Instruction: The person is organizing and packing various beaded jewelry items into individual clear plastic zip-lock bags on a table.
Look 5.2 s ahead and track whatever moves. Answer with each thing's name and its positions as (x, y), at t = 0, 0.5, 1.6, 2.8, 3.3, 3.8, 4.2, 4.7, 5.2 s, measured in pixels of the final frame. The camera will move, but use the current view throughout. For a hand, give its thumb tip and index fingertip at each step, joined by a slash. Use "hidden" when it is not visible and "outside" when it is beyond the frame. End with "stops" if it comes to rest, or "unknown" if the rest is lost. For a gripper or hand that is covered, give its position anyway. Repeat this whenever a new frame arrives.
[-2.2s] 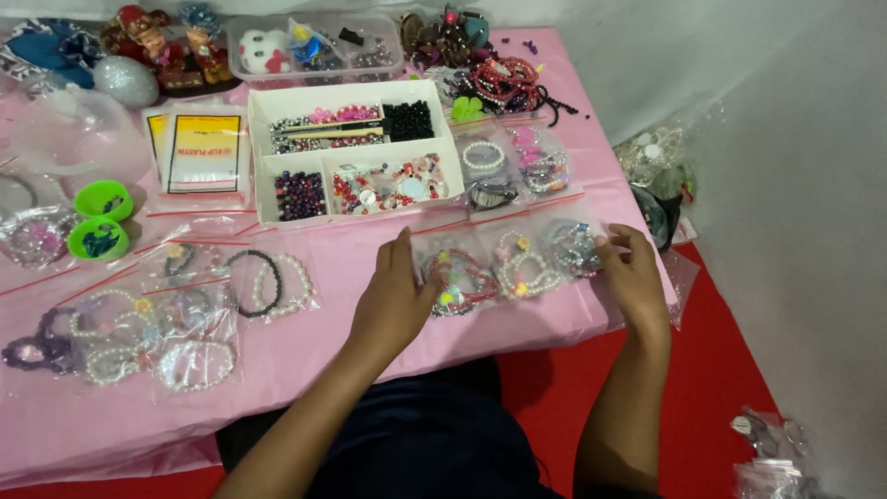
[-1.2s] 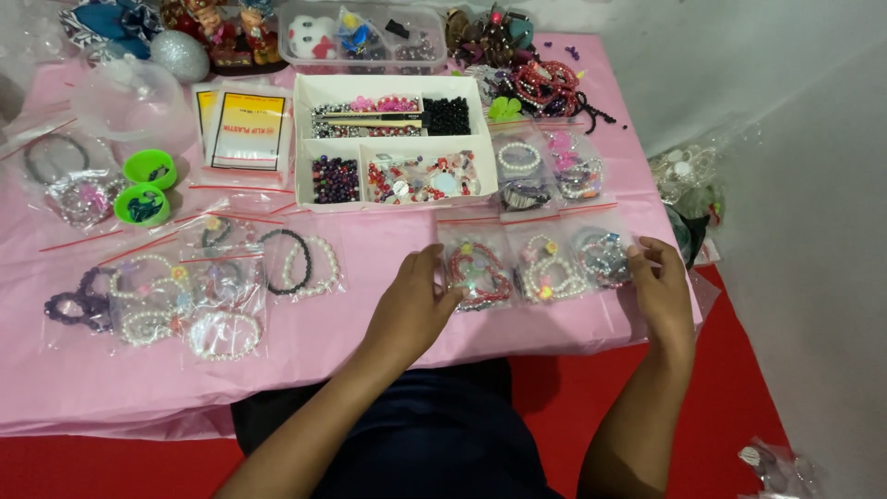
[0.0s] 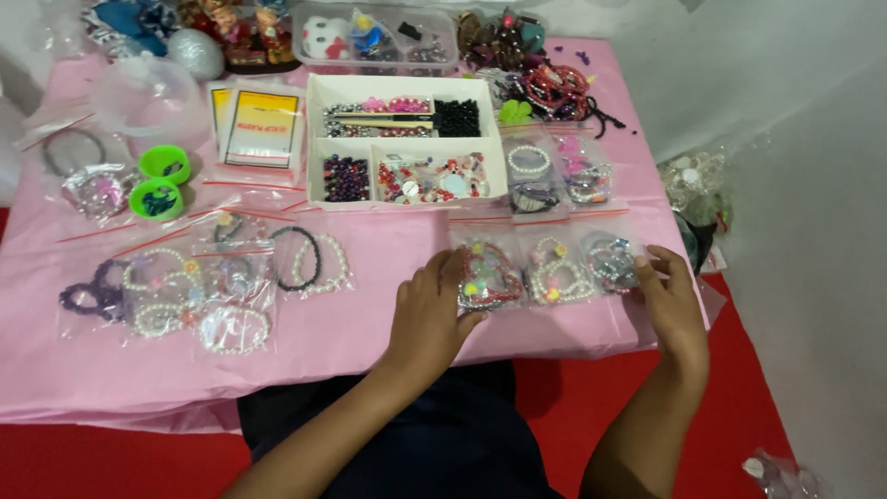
zip bag with black and pearl bracelets: (308, 259) (308, 259) (325, 292) (350, 334) (358, 323) (350, 317) (333, 324) (74, 381) (152, 335)
zip bag with white pearl bracelet: (233, 323) (233, 323) (233, 323) (233, 323) (233, 323) (233, 323) (233, 323) (233, 323) (261, 293)
left hand: (482, 318)/(458, 253) (335, 303)/(302, 265) (267, 311)/(252, 283) (346, 318)/(359, 302) (342, 305)/(351, 278) (324, 288)/(341, 273) (310, 296)/(314, 293) outside (91, 310)/(94, 311)
right hand: (637, 256)/(649, 249) (556, 274)/(541, 269) (336, 287)/(356, 274) (374, 292)/(381, 292) (393, 279)/(399, 280) (391, 269)/(388, 272) (373, 280)/(366, 282) (258, 276)/(270, 239) (304, 273)/(302, 261)

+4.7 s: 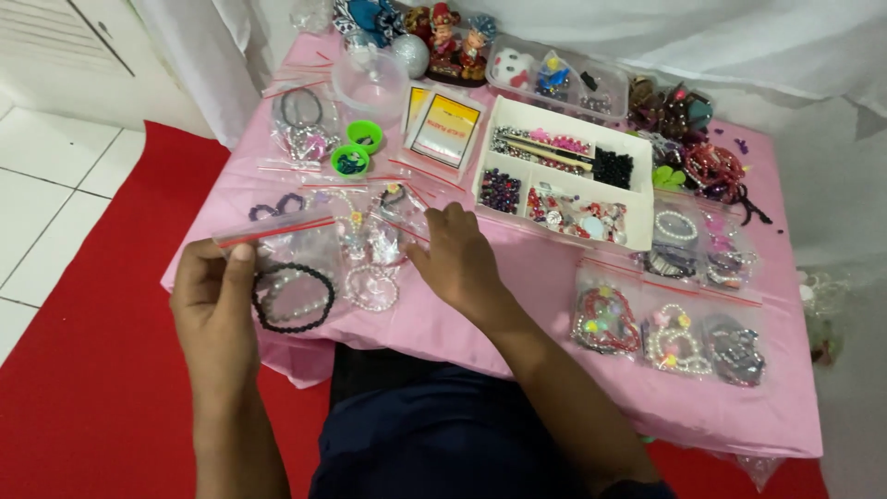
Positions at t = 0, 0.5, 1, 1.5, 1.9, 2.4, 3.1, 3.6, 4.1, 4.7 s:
zip bag with black and pearl bracelets: (294, 284) (354, 269) (506, 301) (534, 306) (519, 306) (518, 305) (520, 306) (481, 310) (298, 264) (326, 266)
zip bag with white pearl bracelet: (373, 280) (431, 264) (553, 331) (540, 327) (519, 321) (517, 316) (520, 316) (478, 323) (303, 279) (332, 281)
zip bag with red bead bracelet: hidden hidden (401, 242) (401, 242) (401, 242) (401, 242) (401, 242) (401, 242) (401, 242) (428, 236)
left hand: (246, 251)/(245, 252) (324, 233)/(323, 235) (499, 261)/(501, 263) (520, 261)/(526, 272) (516, 271)/(514, 270) (504, 276)/(500, 263) (509, 290)/(506, 273) (466, 290)/(464, 286) (238, 247)/(226, 252) (273, 247)/(266, 247)
right hand: (412, 250)/(429, 223) (470, 260)/(473, 249) (564, 291)/(573, 290) (573, 274)/(588, 288) (545, 284)/(553, 275) (548, 284)/(553, 279) (552, 297)/(556, 292) (533, 296)/(531, 287) (432, 230)/(445, 225) (448, 227)/(455, 226)

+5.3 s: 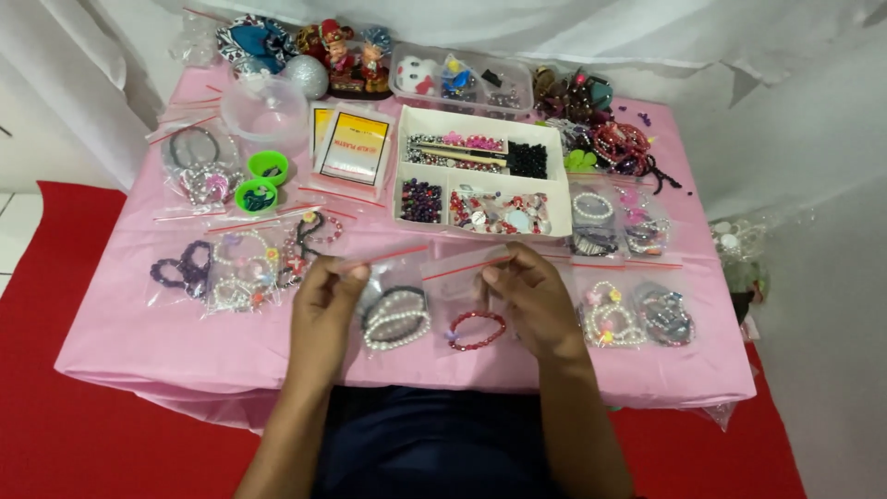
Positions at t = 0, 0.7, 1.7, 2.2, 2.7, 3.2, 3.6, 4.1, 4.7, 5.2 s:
zip bag with black and pearl bracelets: (394, 305) (429, 313) (429, 316) (430, 317) (431, 316) (430, 316) (430, 316) (432, 320) (433, 324) (429, 328)
zip bag with white pearl bracelet: (396, 319) (427, 322) (426, 324) (427, 325) (428, 324) (427, 326) (429, 326) (431, 328) (431, 332) (427, 337)
zip bag with red bead bracelet: (473, 313) (443, 324) (446, 324) (445, 325) (448, 325) (448, 325) (449, 323) (441, 326) (440, 330) (433, 334)
left hand: (362, 269)/(359, 271) (406, 278)/(404, 278) (405, 279)/(405, 282) (406, 278)/(405, 282) (411, 277)/(414, 279) (409, 279)/(415, 279) (405, 281)/(415, 282) (412, 281)/(416, 283) (413, 284)/(416, 275) (413, 288)/(422, 276)
right hand: (484, 276)/(484, 270) (452, 277)/(450, 272) (456, 277)/(454, 276) (456, 277)/(454, 276) (462, 278)/(462, 278) (464, 279)/(466, 280) (471, 274)/(470, 278) (464, 282)/(471, 264) (461, 284)/(457, 275) (453, 287)/(461, 289)

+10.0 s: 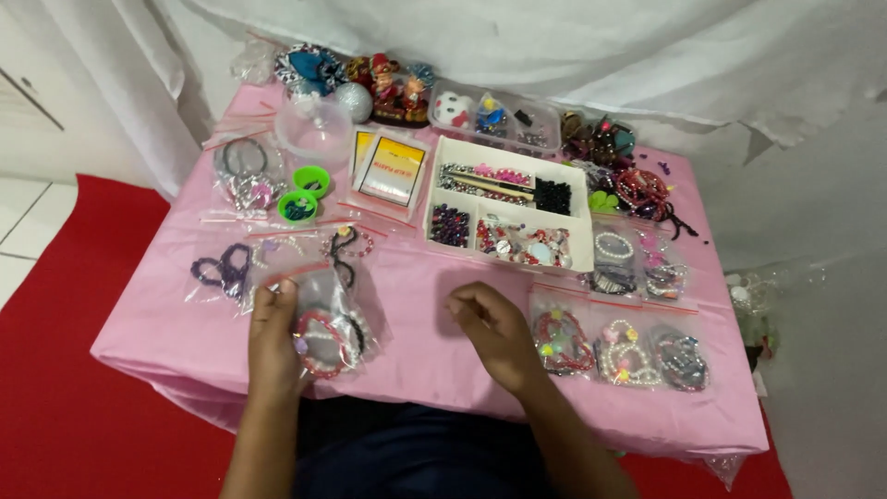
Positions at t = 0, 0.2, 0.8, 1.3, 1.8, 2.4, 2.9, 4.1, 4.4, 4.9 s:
zip bag with black and pearl bracelets: (330, 328) (306, 336) (292, 343) (296, 326) (407, 330) (443, 338) (453, 343) (475, 330) (469, 316) (469, 349)
zip bag with white pearl bracelet: (326, 337) (302, 345) (289, 352) (297, 334) (406, 338) (442, 343) (451, 350) (474, 335) (468, 320) (468, 355)
zip bag with red bead bracelet: (317, 337) (294, 344) (283, 352) (294, 336) (405, 338) (441, 342) (450, 348) (473, 337) (467, 320) (465, 356)
zip bag with black flower-charm necklace: (338, 255) (338, 255) (334, 267) (379, 261) (499, 327) (474, 343) (474, 345) (481, 333) (472, 322) (471, 359)
left hand: (288, 281)/(290, 296) (257, 286)/(265, 304) (243, 302)/(251, 312) (248, 298)/(254, 295) (382, 295)/(388, 296) (422, 299)/(430, 297) (428, 301)/(442, 298) (458, 302)/(458, 297) (447, 300)/(449, 298) (465, 313)/(470, 304)
right hand: (453, 302)/(444, 304) (404, 282)/(397, 279) (339, 271)/(349, 287) (396, 269)/(391, 261) (515, 313)/(499, 272) (489, 326)/(494, 317) (481, 318)/(490, 331) (490, 311)/(489, 289) (491, 306)/(486, 307) (502, 319)/(499, 322)

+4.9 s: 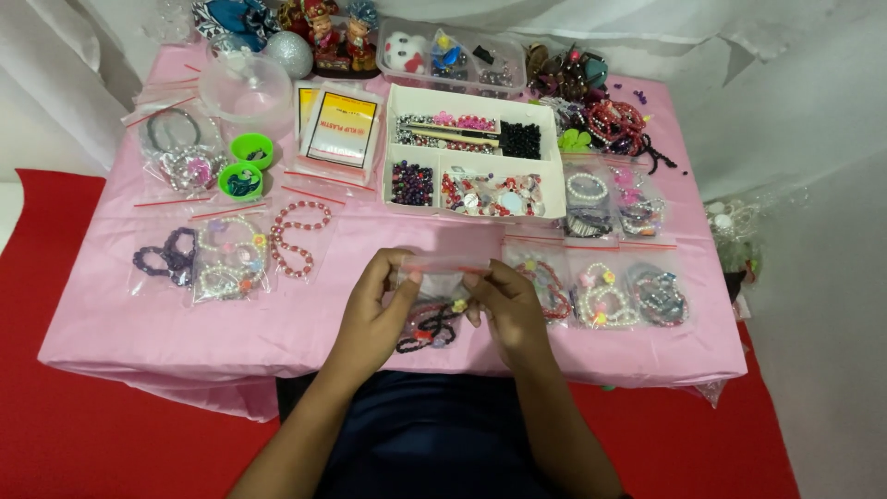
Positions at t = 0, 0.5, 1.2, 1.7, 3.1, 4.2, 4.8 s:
zip bag with black and pearl bracelets: (432, 310) (447, 327) (444, 336) (450, 331) (479, 284) (481, 286) (477, 293)
zip bag with white pearl bracelet: (431, 317) (447, 332) (444, 342) (449, 338) (478, 291) (480, 293) (476, 300)
zip bag with red bead bracelet: (428, 319) (444, 333) (441, 343) (447, 339) (477, 292) (480, 294) (476, 302)
zip bag with black flower-charm necklace: (434, 322) (450, 332) (451, 343) (456, 337) (485, 282) (487, 283) (480, 290)
left hand: (421, 274)/(426, 264) (427, 297)/(430, 290) (434, 300)/(439, 305) (436, 301)/(445, 281) (458, 251)/(445, 238) (468, 301)/(463, 248) (193, 286)/(195, 259)
right hand: (467, 276)/(464, 279) (457, 300)/(461, 311) (476, 299)/(473, 293) (475, 288)/(479, 299) (726, 294)/(723, 292) (725, 295)/(720, 291) (746, 304)/(746, 304)

